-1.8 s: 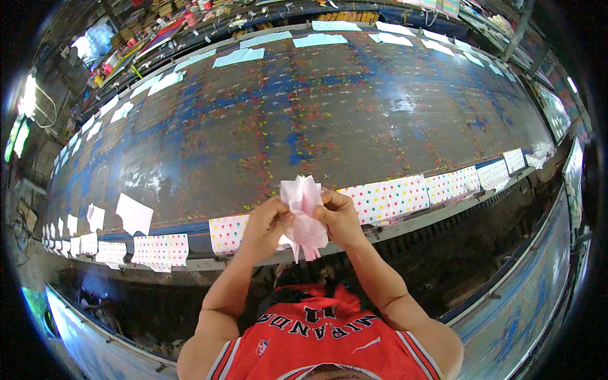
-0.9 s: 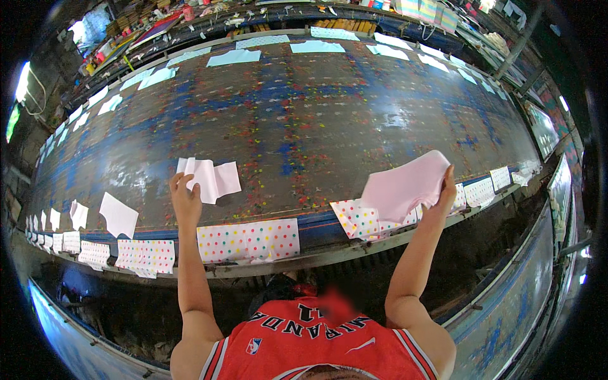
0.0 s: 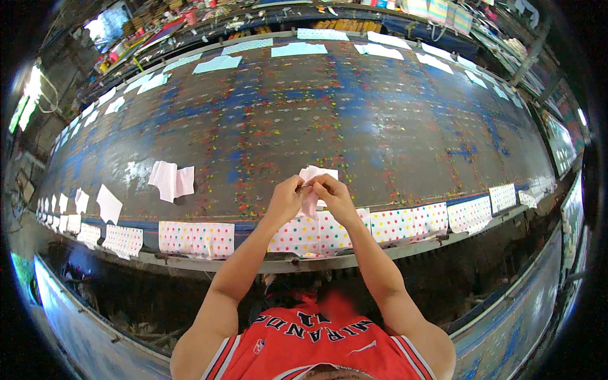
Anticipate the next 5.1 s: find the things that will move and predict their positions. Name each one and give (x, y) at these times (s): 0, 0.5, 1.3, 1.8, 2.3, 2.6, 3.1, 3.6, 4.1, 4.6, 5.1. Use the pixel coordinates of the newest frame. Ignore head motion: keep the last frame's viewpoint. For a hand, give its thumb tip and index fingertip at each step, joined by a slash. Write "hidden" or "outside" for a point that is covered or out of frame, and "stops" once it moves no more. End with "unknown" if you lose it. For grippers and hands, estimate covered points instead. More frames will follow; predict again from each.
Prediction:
stack of pale pink fabric cutouts: (314, 188) (325, 185) (307, 184) (306, 180) (328, 184) (396, 185) (462, 169) (445, 176) (448, 177) (447, 175) (435, 174)
pale pink fabric cutout: hidden hidden hidden hidden (274, 191) (291, 189) stops
left hand: (308, 189)/(300, 187) (324, 195)/(320, 194) (298, 187)/(296, 187) (300, 194)/(294, 193) (245, 185)/(241, 184) (286, 181)/(279, 177) (433, 178)/(425, 175) (442, 177)/(436, 176) (435, 174)/(437, 170) (444, 179)/(439, 176) (427, 176)/(424, 176)
right hand: (315, 185)/(312, 186) (332, 194)/(332, 188) (312, 186)/(320, 176) (303, 193)/(308, 181) (346, 182)/(353, 165) (428, 178)/(431, 161) (460, 159)/(464, 147) (442, 172)/(442, 164) (448, 176)/(447, 167) (444, 174)/(444, 166) (432, 172)/(432, 165)

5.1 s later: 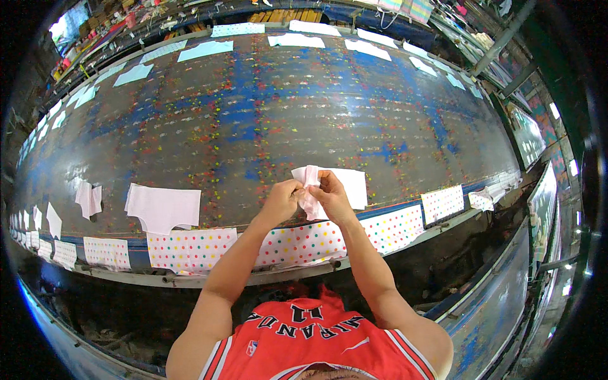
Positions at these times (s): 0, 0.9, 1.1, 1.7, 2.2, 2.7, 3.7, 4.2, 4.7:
stack of pale pink fabric cutouts: (317, 189) (439, 197) (470, 198) (434, 177) (434, 176) (449, 176) (451, 174) (489, 174) (487, 162)
left hand: (305, 191)/(302, 191) (391, 171)/(385, 168) (414, 173)/(409, 171) (418, 176)/(415, 175) (430, 175)/(423, 161) (449, 177)/(448, 176) (414, 162)/(411, 163) (420, 162)/(419, 151) (472, 164)/(472, 159)
right hand: (311, 187)/(313, 178) (459, 192)/(448, 178) (480, 193)/(475, 183) (434, 168)/(435, 162) (432, 169)/(431, 162) (452, 171)/(451, 165) (460, 166)/(459, 158) (502, 168)/(498, 162) (490, 155)/(486, 151)

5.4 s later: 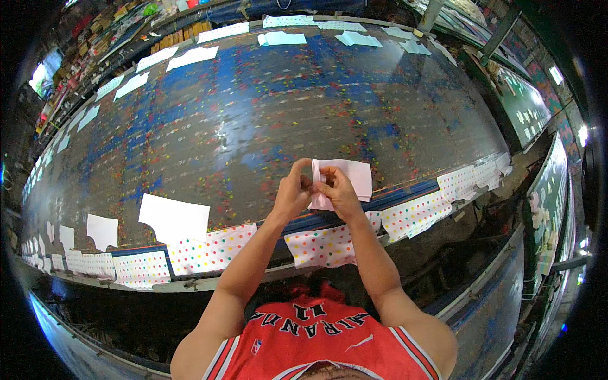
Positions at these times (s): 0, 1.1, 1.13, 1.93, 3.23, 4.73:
stack of pale pink fabric cutouts: (334, 182) (349, 183) (352, 182) (366, 181) (468, 144) (448, 147)
left hand: (317, 187)/(309, 165) (343, 186)/(339, 193) (347, 186)/(344, 193) (365, 187)/(360, 193) (348, 161)/(346, 158) (440, 149)/(438, 148)
right hand: (318, 182)/(319, 171) (351, 179)/(349, 168) (355, 178)/(353, 168) (371, 181)/(367, 166) (482, 132)/(479, 125) (442, 146)/(441, 139)

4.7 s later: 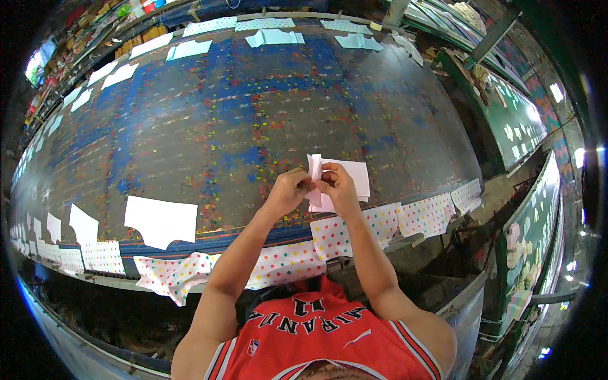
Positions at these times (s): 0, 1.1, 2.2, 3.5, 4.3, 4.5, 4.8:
stack of pale pink fabric cutouts: (331, 181) (348, 182) (445, 207) (431, 172) (435, 169) stops
left hand: (312, 186)/(309, 184) (356, 188)/(355, 186) (394, 194)/(393, 189) (435, 167)/(430, 160) (438, 172)/(434, 170) stops
right hand: (318, 181)/(321, 169) (369, 186)/(368, 173) (473, 201)/(466, 188) (437, 166)/(434, 163) stops

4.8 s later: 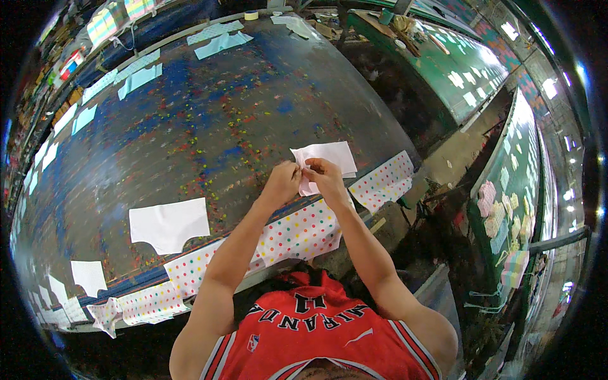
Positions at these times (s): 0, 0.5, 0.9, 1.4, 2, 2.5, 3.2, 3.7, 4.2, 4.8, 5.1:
stack of pale pink fabric cutouts: (322, 164) (382, 159) (450, 238) (462, 296) (436, 336) outside (399, 359) stops
left hand: (302, 172)/(297, 172) (258, 151)/(253, 143) (402, 184)/(404, 175) (472, 301)/(478, 295) (461, 330)/(463, 329) (439, 344)/(438, 346) (444, 318)/(444, 317) (447, 291)/(448, 288) (458, 237)/(458, 236) (464, 213)/(464, 212) (470, 217)/(470, 217)
right hand: (306, 170)/(305, 164) (414, 159)/(414, 151) (469, 241)/(474, 232) (477, 298)/(482, 299) (454, 346)/(453, 352) outside (419, 319)/(425, 317) (433, 308)/(433, 306) (463, 256)/(462, 254) (472, 236)/(470, 235) (476, 247)/(475, 247)

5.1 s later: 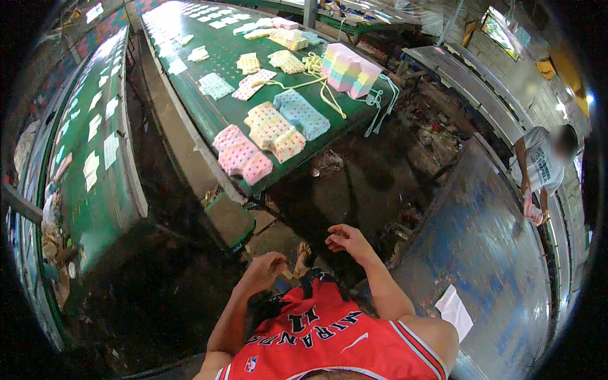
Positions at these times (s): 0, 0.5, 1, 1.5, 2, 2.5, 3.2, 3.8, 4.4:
stack of pink fabric cutouts: (351, 58) (351, 58) (351, 58) (351, 58) (351, 58) (353, 58) (347, 48) (342, 48) (350, 57)
left hand: (284, 266)/(283, 260) (321, 196)/(319, 191) (343, 134)/(341, 132) (354, 66)/(351, 65) (356, 71)/(352, 67) (358, 70)/(353, 67) (348, 63)/(348, 59) (340, 57)/(338, 52) (343, 69)/(337, 64)
right hand: (333, 236)/(330, 231) (348, 186)/(346, 184) (368, 167)/(366, 165) (372, 114)/(370, 115) (379, 104)/(376, 106) (377, 87)/(373, 89) (379, 81)/(375, 83) (378, 78)/(374, 80) (358, 69)/(347, 68)

